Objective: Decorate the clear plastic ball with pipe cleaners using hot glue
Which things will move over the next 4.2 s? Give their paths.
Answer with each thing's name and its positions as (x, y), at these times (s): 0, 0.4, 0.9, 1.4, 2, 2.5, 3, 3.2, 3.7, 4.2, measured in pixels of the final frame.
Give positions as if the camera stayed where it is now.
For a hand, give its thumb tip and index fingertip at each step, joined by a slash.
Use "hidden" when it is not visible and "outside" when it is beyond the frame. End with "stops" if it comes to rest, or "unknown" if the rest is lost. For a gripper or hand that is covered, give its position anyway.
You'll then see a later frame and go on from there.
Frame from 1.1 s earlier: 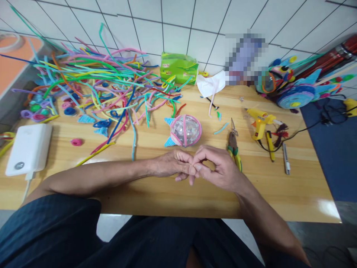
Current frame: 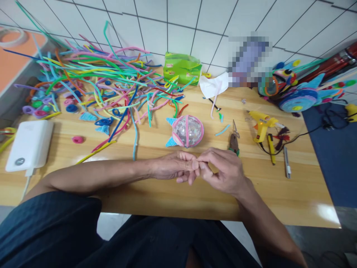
left hand: (201, 165)/(197, 176) (201, 164)/(197, 175) (202, 163)/(195, 168) (203, 164)/(195, 171) stops
right hand: (201, 160)/(197, 168) (200, 160)/(196, 167) (202, 158)/(198, 161) (203, 158)/(200, 165) (200, 160)/(199, 164) (203, 158)/(200, 162) (204, 159)/(203, 168) (204, 158)/(204, 169) (203, 160)/(202, 164) (202, 159)/(201, 164)

